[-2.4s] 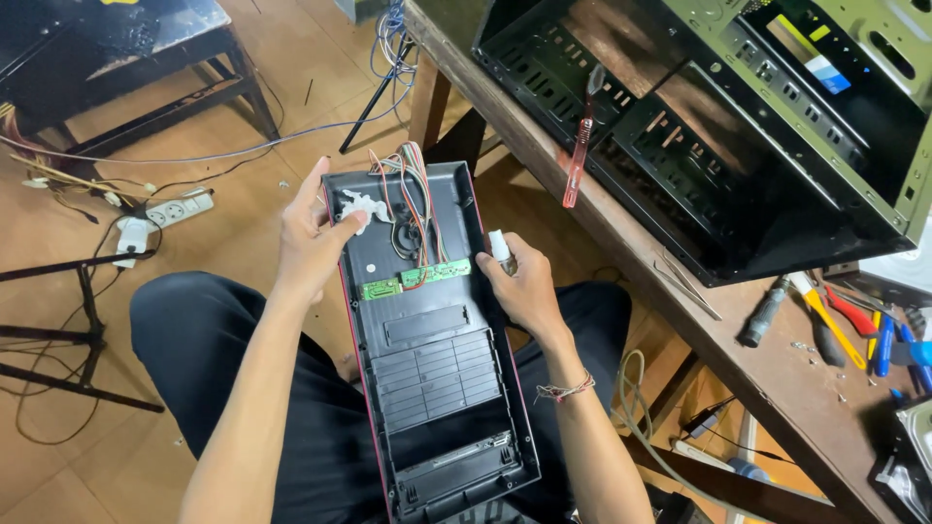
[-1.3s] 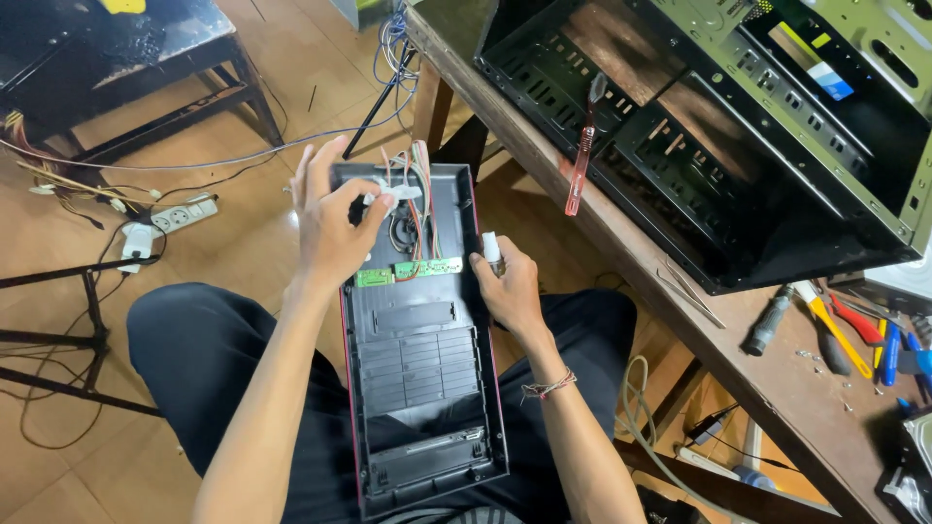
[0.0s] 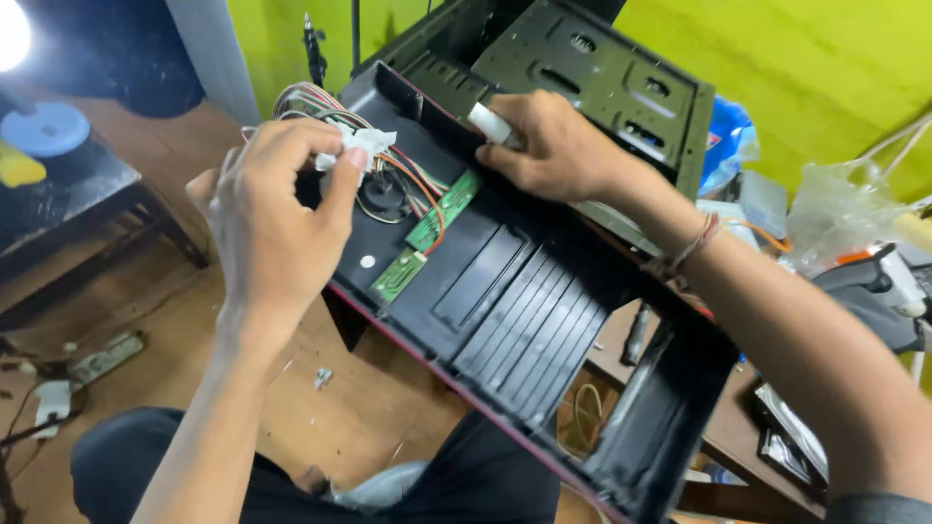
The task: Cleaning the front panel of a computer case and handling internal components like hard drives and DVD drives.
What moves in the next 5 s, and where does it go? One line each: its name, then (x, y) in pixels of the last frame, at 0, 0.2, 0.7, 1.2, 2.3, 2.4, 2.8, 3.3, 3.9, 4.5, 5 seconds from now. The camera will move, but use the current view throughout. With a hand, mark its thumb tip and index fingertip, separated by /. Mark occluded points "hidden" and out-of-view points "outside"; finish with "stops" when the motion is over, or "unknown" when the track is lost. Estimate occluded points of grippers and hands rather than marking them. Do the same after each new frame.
black computer front panel with red trim and wires: (495, 284) (558, 222) (586, 186) (600, 161) stops
crumpled white tissue: (361, 144) (422, 102) (508, 90) (531, 85) (470, 178) (468, 194) (450, 211) (416, 219) (416, 225) (573, 284) (710, 357)
small clear spray bottle: (507, 135) (547, 82) (563, 81) (601, 65) (558, 233) (551, 232) (524, 237) (507, 256) (460, 280) (603, 371) (773, 364)
left hand: (354, 154)/(348, 152) (415, 118)/(408, 118) (506, 99)/(497, 100) (523, 97)/(516, 86) (465, 205)/(446, 148) (463, 224)/(460, 179) (443, 236)/(456, 231) (397, 231)/(404, 217) (397, 236)/(398, 238) (552, 290)/(546, 291) (703, 344)/(681, 328)
right hand: (491, 160)/(492, 151) (531, 112)/(536, 105) (548, 101)/(551, 91) (566, 82)/(577, 77) (502, 227)/(568, 143) (494, 225)/(565, 139) (476, 227)/(536, 139) (473, 252)/(493, 196) (430, 275)/(434, 225) (566, 356)/(599, 312) (758, 359)/(836, 329)

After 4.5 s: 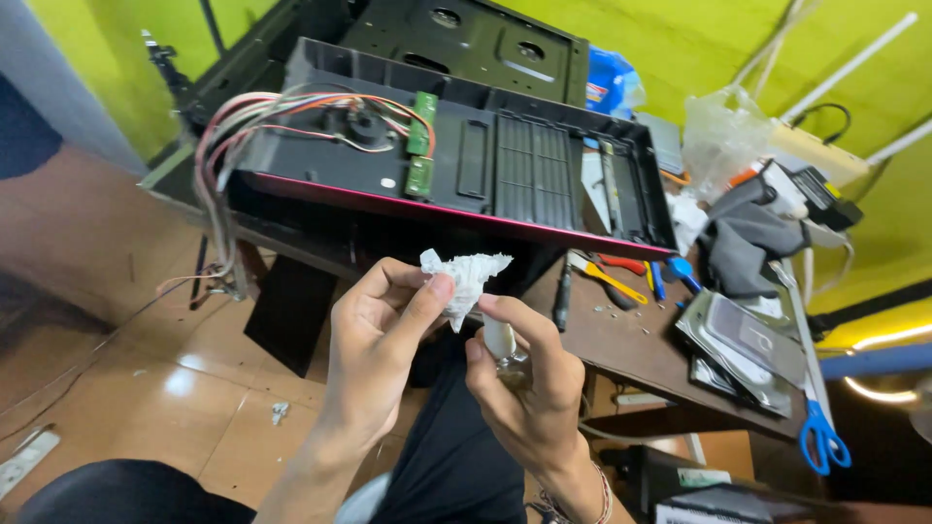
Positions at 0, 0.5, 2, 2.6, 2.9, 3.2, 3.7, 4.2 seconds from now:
black computer front panel with red trim and wires: (466, 157) (466, 157) (470, 147) (419, 175) (335, 231) (220, 328) (222, 386) (220, 401)
crumpled white tissue: (463, 279) (619, 311) (580, 171) (537, 187) (483, 225) (350, 251) (252, 412) (240, 434)
small clear spray bottle: (508, 358) (675, 306) (627, 310) stops
left hand: (442, 291)/(440, 292) (610, 300)/(591, 288) (509, 240)/(493, 254) (420, 222)/(406, 213) (320, 328)/(322, 287) (261, 423)/(240, 364) (236, 443)/(187, 399) (225, 458)/(173, 411)
right hand: (474, 350)/(491, 304) (659, 304)/(717, 262) (594, 184)/(602, 164) (564, 197)/(559, 175) (505, 242)/(507, 221) (374, 275)/(368, 259) (272, 429)/(254, 432) (262, 449)/(249, 459)

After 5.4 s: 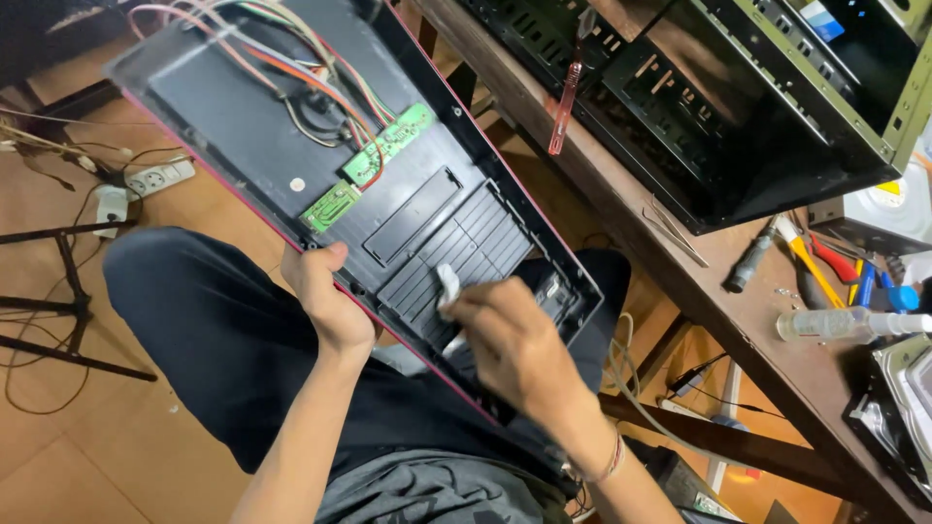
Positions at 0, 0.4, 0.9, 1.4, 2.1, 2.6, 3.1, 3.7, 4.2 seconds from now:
black computer front panel with red trim and wires: (382, 196) (381, 193) (393, 196) (392, 200) (406, 200) (397, 199) (386, 197) (392, 200) (372, 181)
crumpled white tissue: (449, 287) (459, 265) (436, 266) (431, 269) (436, 262) (455, 312) (542, 243) (534, 248) (567, 291)
left hand: (341, 257)/(314, 201) (342, 258)/(315, 224) (361, 260)/(331, 221) (362, 272)/(368, 272) (362, 272)/(378, 268) (360, 266)/(361, 270) (350, 250)/(342, 256) (360, 263)/(348, 268) (320, 268)/(321, 228)
right hand: (463, 307)/(449, 308) (474, 290)/(458, 286) (442, 287)/(430, 295) (439, 296)/(423, 324) (444, 281)/(436, 313) (471, 340)/(471, 363) (563, 255)/(559, 267) (544, 260)/(532, 249) (576, 313)/(562, 305)

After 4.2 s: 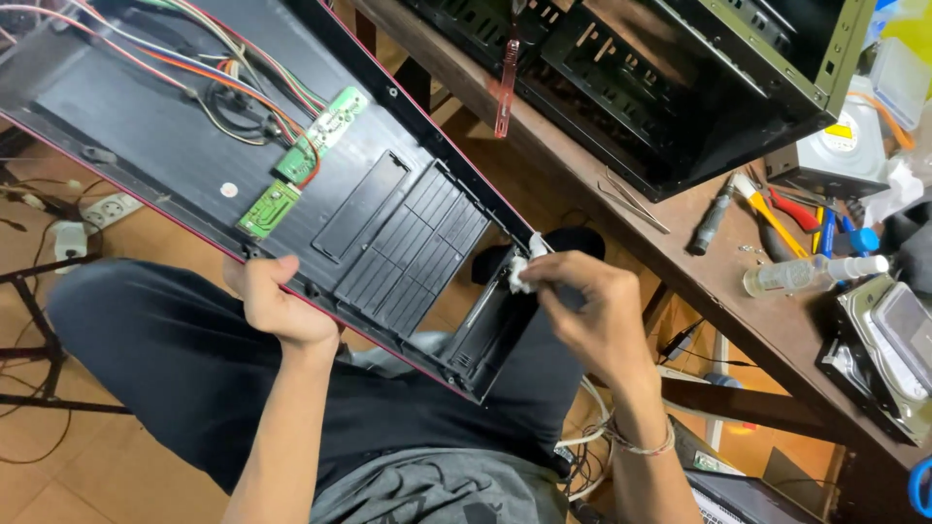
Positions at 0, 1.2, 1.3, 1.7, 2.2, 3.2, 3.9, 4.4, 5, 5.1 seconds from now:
black computer front panel with red trim and wires: (317, 182) (321, 151) (327, 153) (334, 160) (364, 186) (391, 204) (398, 217) (403, 223) (412, 234) (417, 235)
crumpled white tissue: (524, 268) (443, 324) (444, 318) (463, 322) (400, 312) (403, 286) (403, 285) (378, 292) (438, 223) (432, 238)
left hand: (276, 276)/(273, 236) (288, 244)/(282, 238) (289, 252)/(279, 247) (295, 260)/(291, 268) (323, 281)/(309, 240) (339, 294)/(348, 249) (341, 292)/(350, 253) (358, 279)/(346, 240) (357, 284)/(349, 244) (362, 281)/(353, 246)
right hand: (536, 289)/(520, 282) (452, 338)/(446, 336) (453, 330)/(443, 331) (477, 332)/(469, 331) (421, 318)/(402, 317) (418, 281)/(413, 266) (424, 281)/(412, 269) (398, 300)/(372, 280) (444, 220)/(442, 214) (430, 237)/(424, 231)

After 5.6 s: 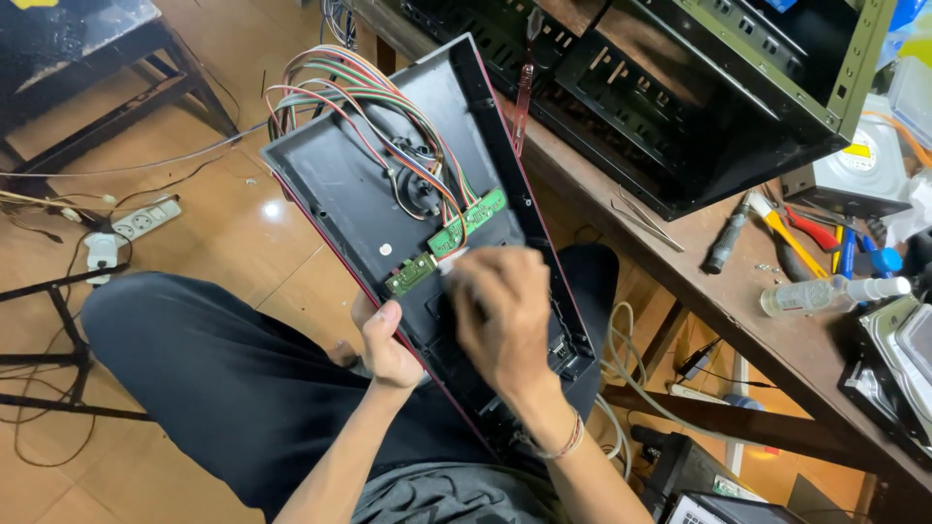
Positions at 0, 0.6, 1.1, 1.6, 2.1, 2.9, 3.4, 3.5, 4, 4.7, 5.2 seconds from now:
black computer front panel with red trim and wires: (449, 259) (452, 273) (437, 291) (438, 296) (415, 282) (367, 181) (364, 162) (367, 164) (402, 184) (384, 200) (394, 201)
crumpled white tissue: (449, 266) (501, 238) (482, 216) (374, 245) (307, 190) (263, 169) (245, 144) (247, 151) (261, 147) (329, 78) (316, 103)
left hand: (399, 304)/(395, 264) (375, 226)/(336, 168) (333, 201)/(309, 152) (327, 212)/(327, 183) (290, 170)/(292, 164) (242, 167)/(239, 153) (239, 162)/(231, 143) (245, 164)/(237, 145) (246, 168)/(248, 154) (245, 175)/(241, 155) (248, 201)/(250, 173)
right hand: (457, 273)/(447, 271) (508, 241)/(508, 233) (492, 220)/(492, 210) (389, 245)/(375, 249) (314, 182)/(309, 190) (283, 170)/(274, 176) (256, 144)/(238, 139) (258, 157)/(241, 149) (265, 148)/(249, 142) (342, 86)/(324, 57) (324, 107)/(303, 94)

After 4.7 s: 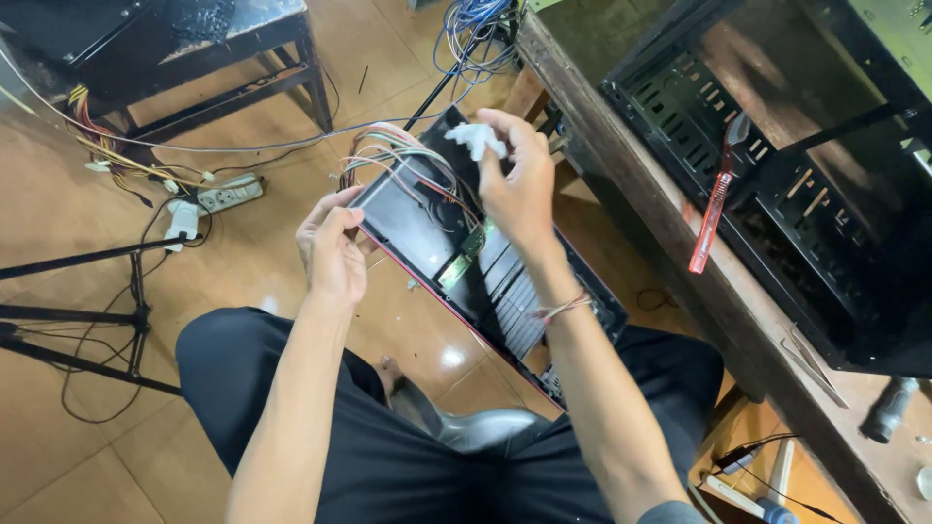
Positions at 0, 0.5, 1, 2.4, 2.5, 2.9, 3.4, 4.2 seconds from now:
black computer front panel with red trim and wires: (488, 262) (499, 265) (495, 274) (479, 235) stops
crumpled white tissue: (475, 140) (444, 155) (400, 199) (393, 198) (392, 185) (396, 196) (400, 181) (430, 191)
left hand: (356, 213)/(355, 192) (356, 243)/(360, 211) (364, 202)/(373, 197) (370, 205)/(374, 188) (369, 205)/(373, 188) (369, 204)/(376, 189) (364, 202)/(368, 186) (368, 195)/(374, 179)
right hand: (484, 149)/(476, 120) (451, 160)/(436, 145) (410, 199)/(403, 198) (409, 205)/(394, 201) (407, 198)/(395, 193) (406, 206)/(404, 210) (395, 204)/(394, 199) (433, 205)/(434, 174)

